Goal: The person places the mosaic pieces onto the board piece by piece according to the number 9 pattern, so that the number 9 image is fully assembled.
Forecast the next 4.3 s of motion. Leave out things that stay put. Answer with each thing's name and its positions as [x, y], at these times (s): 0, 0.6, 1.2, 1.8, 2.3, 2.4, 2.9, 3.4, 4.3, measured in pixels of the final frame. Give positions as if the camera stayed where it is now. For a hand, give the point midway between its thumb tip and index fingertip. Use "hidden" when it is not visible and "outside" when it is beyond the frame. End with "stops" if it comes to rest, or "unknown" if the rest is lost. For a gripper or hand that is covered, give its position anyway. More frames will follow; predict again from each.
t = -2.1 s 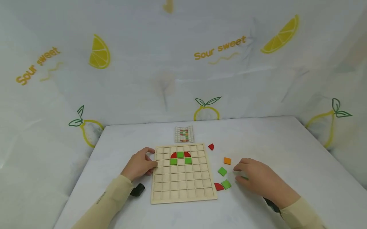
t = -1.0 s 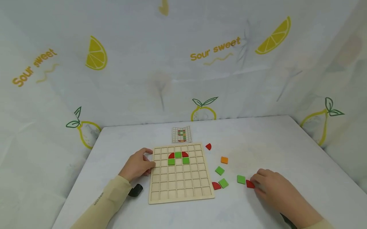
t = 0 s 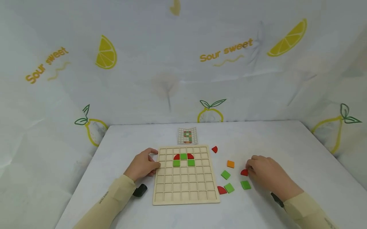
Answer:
red quarter-circle tile: [245, 172] [242, 172] [240, 171] [238, 170] [202, 162] [194, 162] [177, 167] stops
right hand: [254, 173] [246, 176] [242, 176] [240, 174] [204, 167] [197, 167] [180, 170] [180, 171] [192, 168]

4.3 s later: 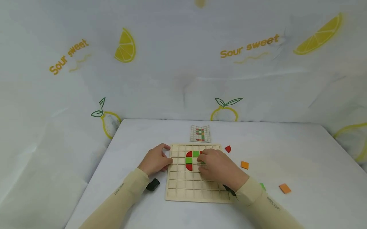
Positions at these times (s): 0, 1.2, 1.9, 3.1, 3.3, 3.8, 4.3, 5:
green square tile: [262, 187] [260, 187] [241, 172] [198, 166] stops
right hand: [205, 168] [262, 191] [244, 177] [202, 168] stops

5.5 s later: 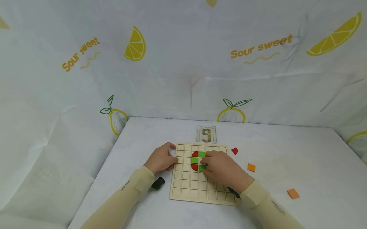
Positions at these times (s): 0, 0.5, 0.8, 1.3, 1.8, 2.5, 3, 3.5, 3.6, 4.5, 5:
orange square tile: [252, 167] [252, 167] [252, 167] [252, 167] [252, 167] [245, 165] [227, 162] [216, 163] [214, 165] [211, 168] [211, 169]
right hand: [209, 169] [240, 168] [255, 172] [257, 172] [256, 171] [249, 169] [232, 165] [220, 167] [219, 168] [216, 170] [216, 170]

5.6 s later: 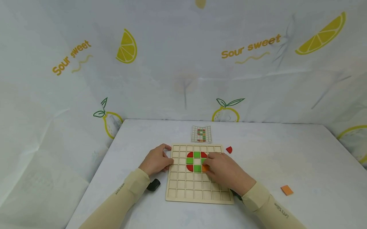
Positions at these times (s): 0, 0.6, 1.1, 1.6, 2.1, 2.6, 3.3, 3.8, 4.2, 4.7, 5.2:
green square tile: [244, 191] [244, 191] [244, 191] [244, 191] [244, 190] [243, 189] [238, 181] [214, 172] [209, 173] [206, 175] [206, 175]
right hand: [210, 170] [210, 171] [221, 166] [247, 186] [251, 195] [249, 193] [244, 187] [220, 176] [213, 176] stops

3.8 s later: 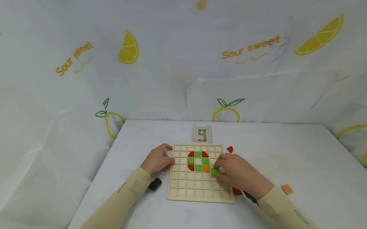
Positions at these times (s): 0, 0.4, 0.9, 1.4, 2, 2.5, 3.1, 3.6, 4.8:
green square tile: [215, 172] [209, 172] [207, 174] stops
right hand: [221, 175] [214, 176] [213, 177] [213, 177] [213, 177] [212, 177] [232, 175] [247, 179] [245, 178]

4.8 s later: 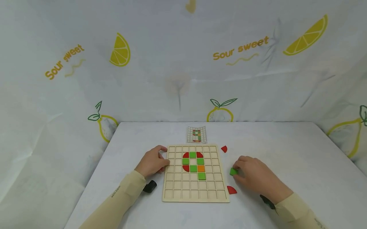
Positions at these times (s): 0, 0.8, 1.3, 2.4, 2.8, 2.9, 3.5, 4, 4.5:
green square tile: [234, 172] [212, 170] [204, 182] stops
red quarter-circle tile: [232, 190] [232, 190] [232, 190] [232, 190] [232, 190] [232, 190] [232, 190] [231, 189] [232, 181]
right hand: [239, 177] [217, 175] [209, 185] [209, 186] [209, 186] [209, 185] [231, 184] [233, 191] [235, 184]

